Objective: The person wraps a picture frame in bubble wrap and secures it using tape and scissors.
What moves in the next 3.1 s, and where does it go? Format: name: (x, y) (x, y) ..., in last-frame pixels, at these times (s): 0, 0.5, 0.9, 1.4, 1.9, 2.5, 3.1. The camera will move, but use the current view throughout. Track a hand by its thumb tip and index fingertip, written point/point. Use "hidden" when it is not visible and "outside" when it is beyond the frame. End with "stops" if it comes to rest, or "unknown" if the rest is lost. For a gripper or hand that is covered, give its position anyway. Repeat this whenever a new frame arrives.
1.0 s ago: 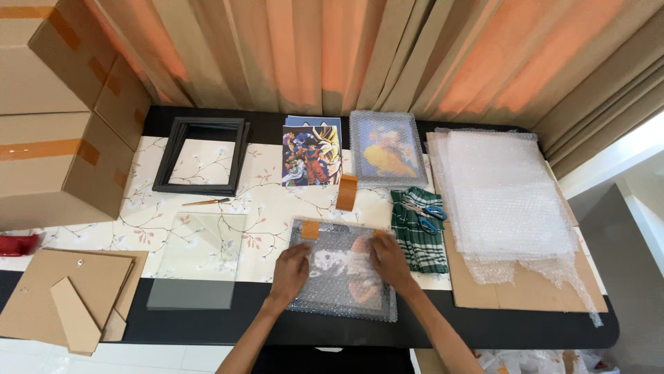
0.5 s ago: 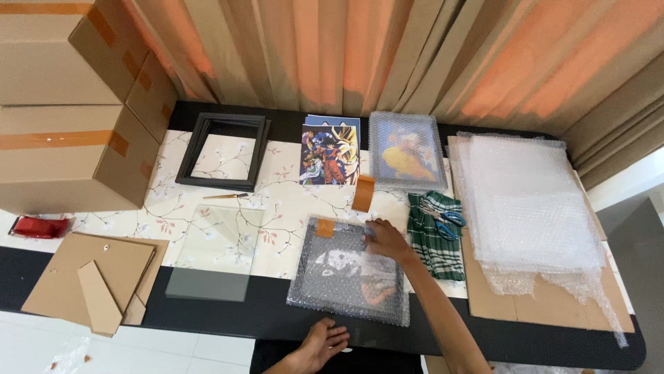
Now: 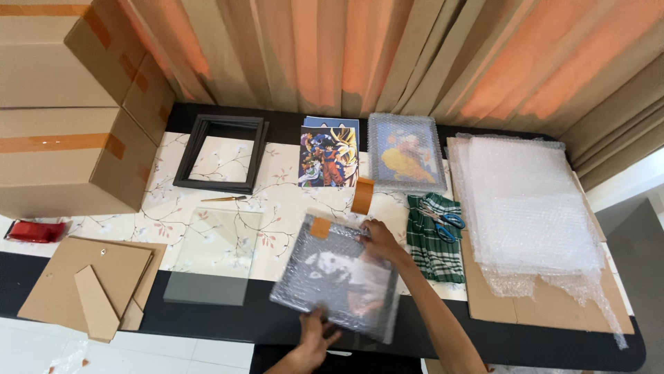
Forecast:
bubble-wrapped picture frame with orange tape: (338, 274) (325, 224) (364, 232) (388, 202) (415, 123) (411, 142) (408, 145)
left hand: (319, 307)/(319, 311) (284, 225)/(277, 223) (319, 212)/(323, 225) (348, 202)/(339, 197) (379, 125)/(375, 122) (386, 159)/(381, 153) (379, 162)/(373, 152)
right hand: (357, 238)/(360, 232) (371, 213)/(375, 213) (410, 226)/(408, 229) (434, 213)/(428, 220) (458, 136)/(455, 143) (449, 152)/(448, 153) (445, 157)/(447, 157)

